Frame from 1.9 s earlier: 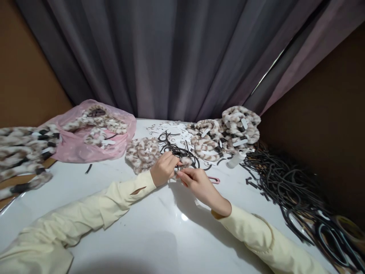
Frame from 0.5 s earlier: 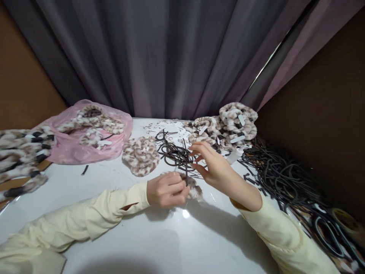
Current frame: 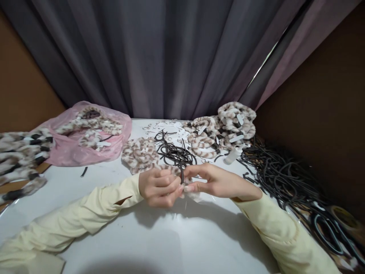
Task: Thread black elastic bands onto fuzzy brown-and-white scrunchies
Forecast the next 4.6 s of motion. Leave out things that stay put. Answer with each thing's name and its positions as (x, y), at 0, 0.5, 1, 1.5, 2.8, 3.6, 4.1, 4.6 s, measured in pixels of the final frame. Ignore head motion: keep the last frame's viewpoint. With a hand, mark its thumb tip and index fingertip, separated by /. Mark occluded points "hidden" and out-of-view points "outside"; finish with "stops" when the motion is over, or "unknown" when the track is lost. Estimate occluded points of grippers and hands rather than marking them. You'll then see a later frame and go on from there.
fuzzy brown-and-white scrunchie: (187, 183) (180, 161) (183, 154) (185, 154) (177, 165) (177, 157) (179, 162) (184, 170)
black elastic band: (182, 176) (182, 164) (182, 164) (182, 164) (178, 159) (171, 162) (174, 164) (181, 160)
left hand: (181, 191)/(177, 192) (181, 179)/(179, 180) (180, 172)/(184, 168) (180, 169)/(184, 167) (176, 156)/(175, 162) (174, 150)/(170, 160) (175, 157)/(172, 164) (180, 161)/(175, 171)
right hand: (184, 190)/(185, 188) (186, 175)/(187, 175) (191, 170)/(185, 172) (192, 169)/(186, 177) (185, 166)/(179, 161) (169, 170)/(169, 168) (188, 175)/(179, 177) (190, 161)/(184, 164)

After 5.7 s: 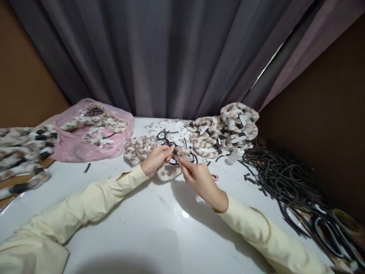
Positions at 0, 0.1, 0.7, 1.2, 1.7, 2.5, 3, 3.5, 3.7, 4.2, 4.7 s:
fuzzy brown-and-white scrunchie: (171, 167) (171, 171) (182, 162) (181, 166) (185, 169) (187, 174) (170, 163) (176, 167) (179, 165) (179, 165) (188, 166)
black elastic band: (173, 159) (176, 161) (176, 163) (177, 167) (185, 163) (187, 163) (175, 154) (181, 157) (181, 157) (182, 156) (187, 164)
left hand: (178, 145)/(170, 157) (179, 148)/(172, 157) (178, 156)/(175, 163) (178, 159)/(175, 166) (181, 160)/(176, 169) (186, 166)/(182, 173) (177, 147)/(171, 153) (182, 150)/(178, 160) (181, 150)/(176, 159) (182, 150)/(177, 160) (186, 157)/(185, 165)
right hand: (182, 165)/(176, 164) (181, 165)/(176, 167) (175, 165)/(178, 179) (179, 173)/(181, 183) (189, 163)/(189, 164) (190, 161)/(184, 160) (181, 168)/(178, 162) unknown

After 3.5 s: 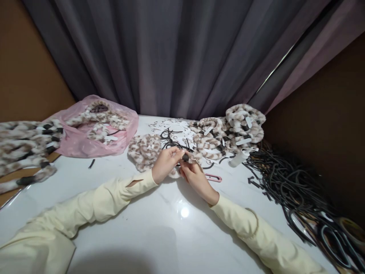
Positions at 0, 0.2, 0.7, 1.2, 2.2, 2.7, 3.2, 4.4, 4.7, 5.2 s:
fuzzy brown-and-white scrunchie: (180, 167) (183, 166) (183, 165) (192, 167) (190, 168) (187, 174) (188, 175) (188, 176) stops
black elastic band: (185, 158) (186, 157) (187, 156) (191, 164) (187, 167) (185, 168) (187, 169) (187, 172) (186, 173) (189, 175)
left hand: (187, 150)/(182, 160) (185, 150)/(181, 159) (186, 150)/(181, 160) (191, 157)/(189, 165) (190, 166)/(183, 170) (185, 164)/(179, 170) (186, 166)/(181, 172) (183, 174)/(185, 176) (186, 175)/(185, 177) (188, 176)/(185, 176)

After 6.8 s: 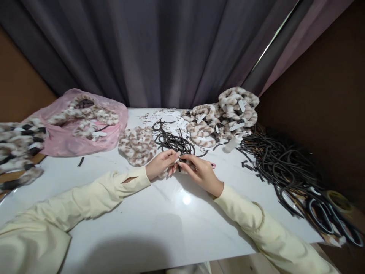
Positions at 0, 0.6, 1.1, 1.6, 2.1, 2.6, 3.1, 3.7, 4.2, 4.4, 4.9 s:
fuzzy brown-and-white scrunchie: (171, 170) (176, 169) (182, 167) (180, 167) (182, 168) (178, 169) (180, 173) (178, 171) (177, 172) (179, 177) (182, 182)
black elastic band: (181, 161) (180, 162) (183, 161) (183, 159) (184, 159) (183, 159) (185, 160) (179, 156) (179, 157) (188, 159) (187, 169)
left hand: (181, 153)/(177, 161) (181, 157)/(176, 167) (183, 161)/(178, 166) (184, 159)/(181, 166) (185, 162)/(178, 168) (179, 156)/(174, 165) (182, 160)/(176, 166) (179, 151)/(175, 161) (178, 152)/(173, 161) (182, 161)/(178, 170) (186, 176)/(178, 177)
right hand: (182, 165)/(179, 160) (181, 164)/(179, 162) (185, 163)/(181, 161) (187, 161)/(181, 160) (190, 160)/(189, 162) (195, 167)/(190, 166) (190, 159)/(192, 159) (189, 163)/(188, 164) (188, 164)/(188, 166) (190, 154)/(195, 155) (182, 163)/(187, 163)

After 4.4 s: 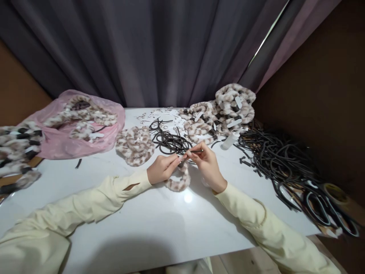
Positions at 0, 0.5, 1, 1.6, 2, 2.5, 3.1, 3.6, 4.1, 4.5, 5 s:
fuzzy brown-and-white scrunchie: (177, 176) (180, 180) (181, 184) (172, 177) (173, 176) (173, 177) (173, 176) (174, 177) (181, 181) (180, 184) (177, 180)
black elastic band: (186, 158) (185, 167) (182, 164) (179, 161) (178, 161) (175, 162) (174, 160) (180, 155) (182, 157) (186, 158) (180, 158)
left hand: (180, 159)/(176, 168) (184, 174)/(176, 175) (184, 182)/(185, 184) (176, 155)/(177, 162) (177, 155)/(176, 164) (179, 154)/(173, 164) (178, 152)/(173, 160) (180, 155)/(174, 165) (181, 160)/(177, 170) (184, 165)/(179, 172) (179, 160)/(179, 166)
right hand: (187, 152)/(193, 153) (180, 161)/(185, 161) (184, 173)/(183, 169) (179, 165)/(176, 162) (179, 164)/(177, 162) (179, 163)/(179, 159) (180, 163)/(172, 160) (185, 159)/(178, 162) (180, 155)/(184, 159) (182, 158)/(185, 153) (184, 162)/(177, 160)

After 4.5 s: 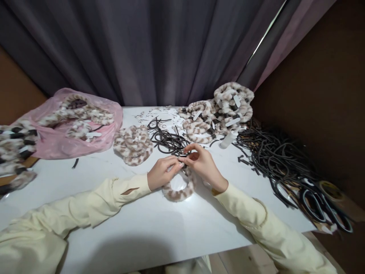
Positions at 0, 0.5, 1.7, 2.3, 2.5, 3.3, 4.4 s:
fuzzy brown-and-white scrunchie: (179, 183) (176, 179) (176, 175) (180, 175) (180, 174) (177, 173) (175, 174)
left hand: (183, 164)/(177, 171) (178, 159)/(177, 165) (176, 156)/(176, 162) (176, 167)/(179, 168) (175, 168)/(179, 169) (176, 157)/(177, 163) (178, 157)/(179, 162)
right hand: (181, 157)/(184, 152) (182, 161)/(175, 159) (179, 163)/(176, 151) (191, 158)/(190, 166) (189, 159)/(191, 170) (188, 160)/(177, 155) (187, 161)/(179, 159)

